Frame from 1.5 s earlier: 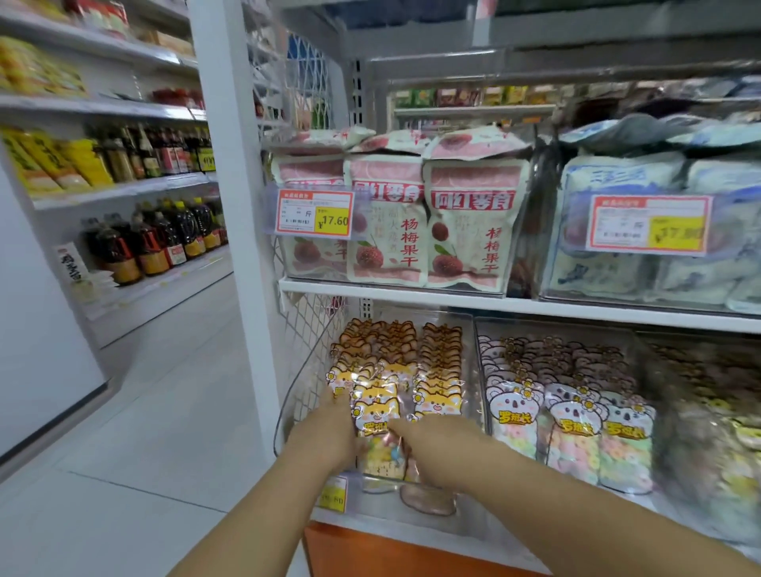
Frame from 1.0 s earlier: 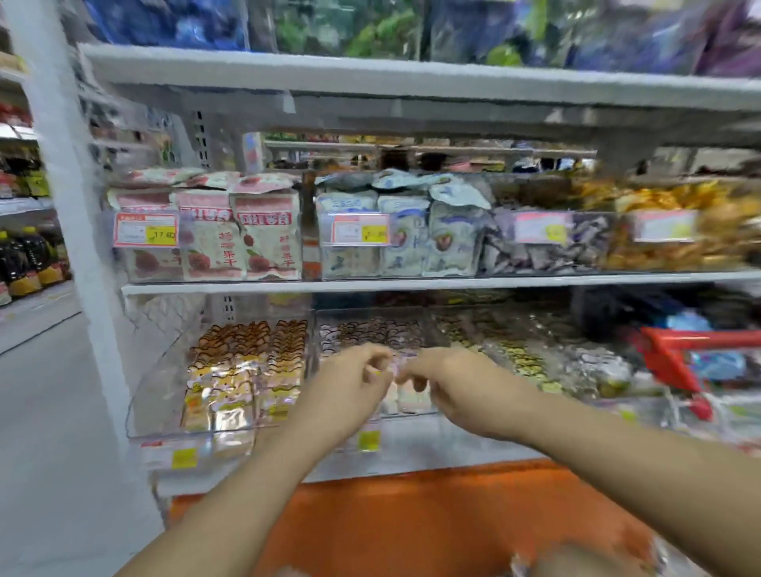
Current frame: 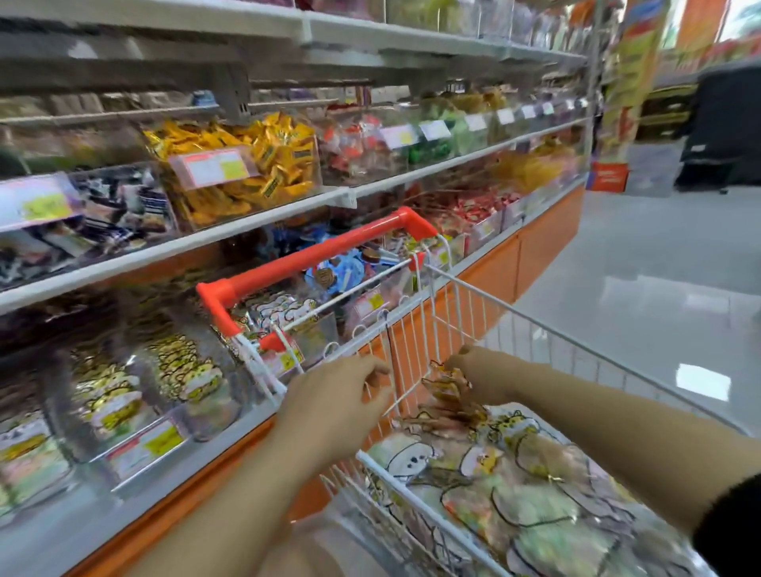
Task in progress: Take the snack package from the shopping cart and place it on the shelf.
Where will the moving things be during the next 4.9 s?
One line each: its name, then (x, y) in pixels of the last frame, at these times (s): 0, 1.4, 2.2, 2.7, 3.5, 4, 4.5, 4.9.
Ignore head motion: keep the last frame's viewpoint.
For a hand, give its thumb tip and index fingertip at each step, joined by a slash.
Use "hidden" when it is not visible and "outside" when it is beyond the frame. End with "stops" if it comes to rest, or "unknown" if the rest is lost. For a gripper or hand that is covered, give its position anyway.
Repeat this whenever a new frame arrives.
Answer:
orange fox candy pouch: (449, 395) outside outside outside outside outside outside outside
orange fox candy pouch: hidden (16, 343) outside outside outside outside outside outside
left hand: (393, 381)/(394, 364) (29, 439)/outside outside unknown
right hand: (462, 399)/(448, 368) (22, 352)/(108, 354) outside outside outside outside outside outside

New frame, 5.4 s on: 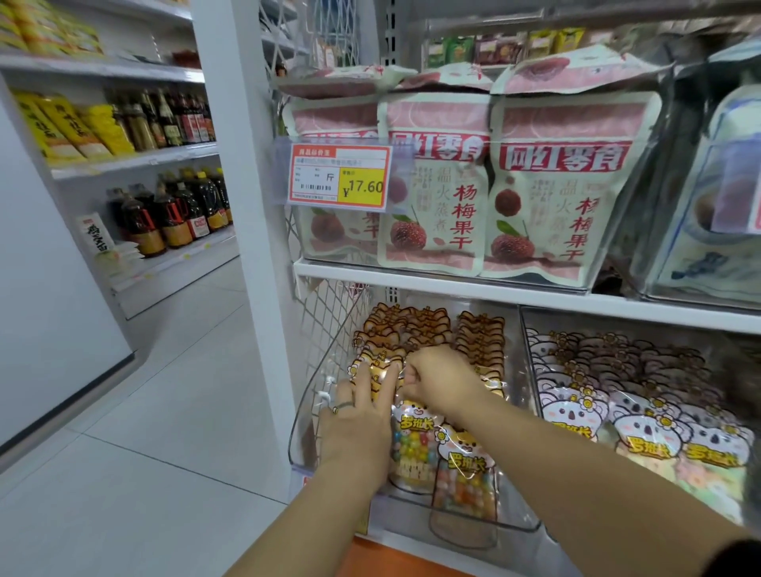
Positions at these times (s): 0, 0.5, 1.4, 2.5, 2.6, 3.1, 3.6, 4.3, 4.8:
left hand: (383, 444)/(390, 361) (401, 445)/(419, 396) (410, 467)/(418, 392) unknown
right hand: (401, 396)/(416, 394) (464, 486)/(459, 473) (490, 465)/(474, 459) unknown

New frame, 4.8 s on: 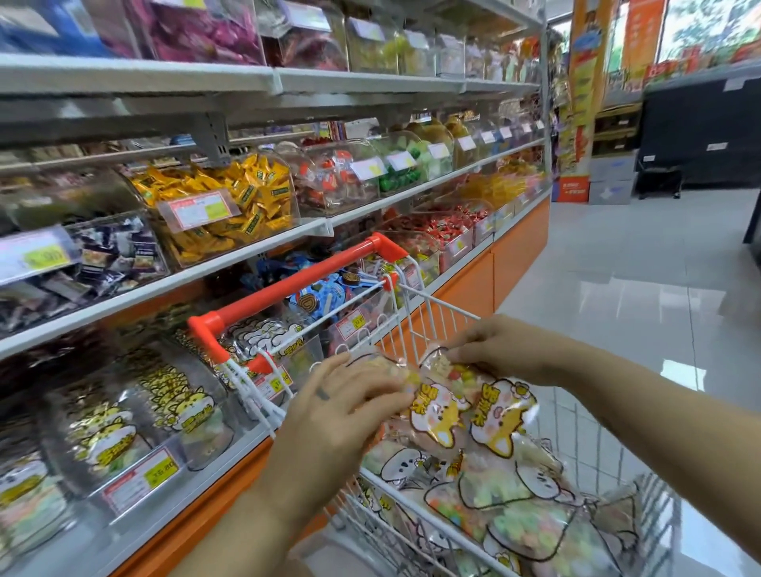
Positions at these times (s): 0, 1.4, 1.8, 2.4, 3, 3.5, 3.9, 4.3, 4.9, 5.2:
orange fox candy pouch: (378, 378) (368, 390) (346, 369) (352, 339) (337, 337) (277, 330) (47, 393) outside outside hidden
orange fox candy pouch: (458, 506) hidden (445, 441) (386, 376) (358, 359) (322, 343) (129, 380) outside outside hidden
orange fox candy pouch: hidden hidden hidden hidden (412, 434) (401, 322) (147, 389) outside outside outside
left hand: (390, 409)/(407, 390) (360, 398)/(358, 380) (344, 375)/(329, 376) (359, 340)/(361, 344) (362, 370)/(330, 327) (320, 341)/(282, 323) (103, 394)/(59, 374) outside outside outside

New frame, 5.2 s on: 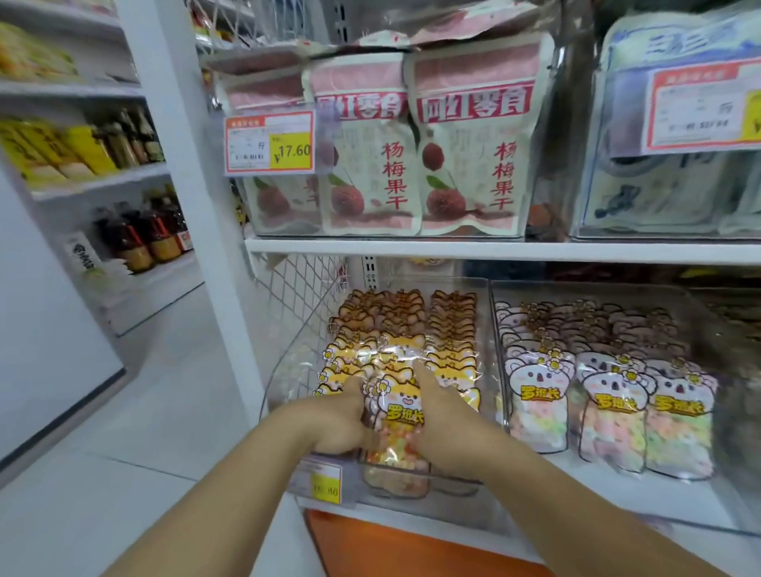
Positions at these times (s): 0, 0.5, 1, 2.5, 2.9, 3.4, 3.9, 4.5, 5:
orange fox candy pouch: (400, 422) (397, 433) (385, 430) outside hidden hidden hidden hidden hidden
left hand: (392, 445)/(359, 378) (391, 458)/(362, 388) (372, 446)/(349, 450) outside unknown
right hand: (420, 440)/(413, 355) (414, 447)/(451, 350) (397, 449)/(419, 451) outside unknown

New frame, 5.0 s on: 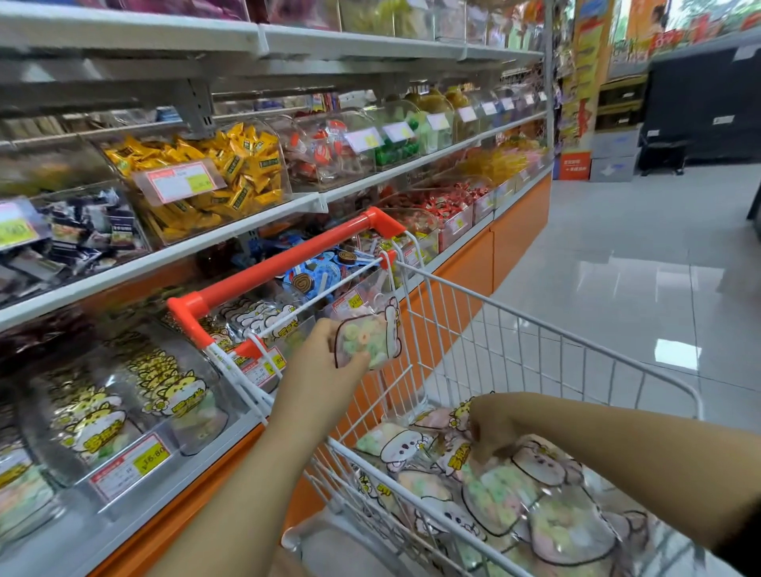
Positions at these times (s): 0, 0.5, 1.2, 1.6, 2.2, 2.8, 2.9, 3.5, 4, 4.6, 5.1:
koala candy pouch: (367, 338) (360, 335) (382, 349) hidden hidden hidden hidden (325, 328) (316, 326) (314, 325) (287, 315)
koala candy pouch: (466, 454) (460, 405) (412, 346) (372, 347) (375, 356) (364, 349) (365, 350) (336, 341) (329, 336) (328, 333) (302, 319)
koala candy pouch: (514, 482) (514, 482) (514, 482) (514, 482) (502, 472) (447, 294) (435, 291) (360, 339) (351, 340) (343, 336) (316, 320)
koala candy pouch: hidden hidden hidden hidden hidden hidden hidden (411, 449) (418, 451) (403, 448) (422, 394)
left hand: (366, 351)/(358, 338) (360, 345)/(351, 330) (415, 359)/(389, 319) (384, 344)/(360, 332) (380, 329)/(350, 324) (353, 320)/(326, 301) (354, 320)/(330, 303) (355, 322)/(307, 298) (355, 321)/(300, 288) (356, 323)/(301, 287) (338, 316)/(273, 280)
right hand: (469, 471)/(495, 453) (454, 411)/(457, 395) (404, 341)/(402, 345) (469, 444)/(473, 417) (510, 473)/(498, 446) (487, 296)/(472, 293) (474, 300)/(463, 296) (434, 378)/(410, 369) (469, 485)/(448, 473) (425, 427)/(373, 435) (447, 390)/(436, 375)

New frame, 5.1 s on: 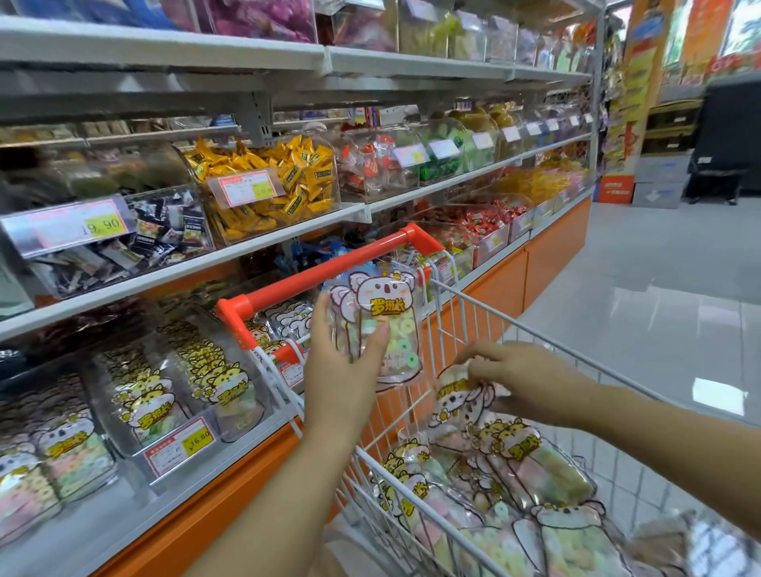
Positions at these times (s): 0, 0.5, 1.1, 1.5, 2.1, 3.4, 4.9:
koala candy pouch: (340, 319) (107, 325) outside outside hidden hidden hidden
koala candy pouch: (357, 324) (140, 325) outside outside hidden hidden hidden
koala candy pouch: (389, 327) (143, 327) outside outside hidden hidden hidden
koala candy pouch: (459, 407) (310, 313) outside outside (37, 475) (66, 479) (85, 493)
left hand: (388, 323)/(328, 285) (184, 323)/(58, 295) outside outside (62, 493)/(46, 472) (69, 511)/(14, 473) (91, 505)/(33, 465)
right hand: (483, 406)/(473, 390) (307, 291)/(325, 300) outside outside outside/(25, 409) (95, 486)/(89, 476) (79, 424)/(74, 438)

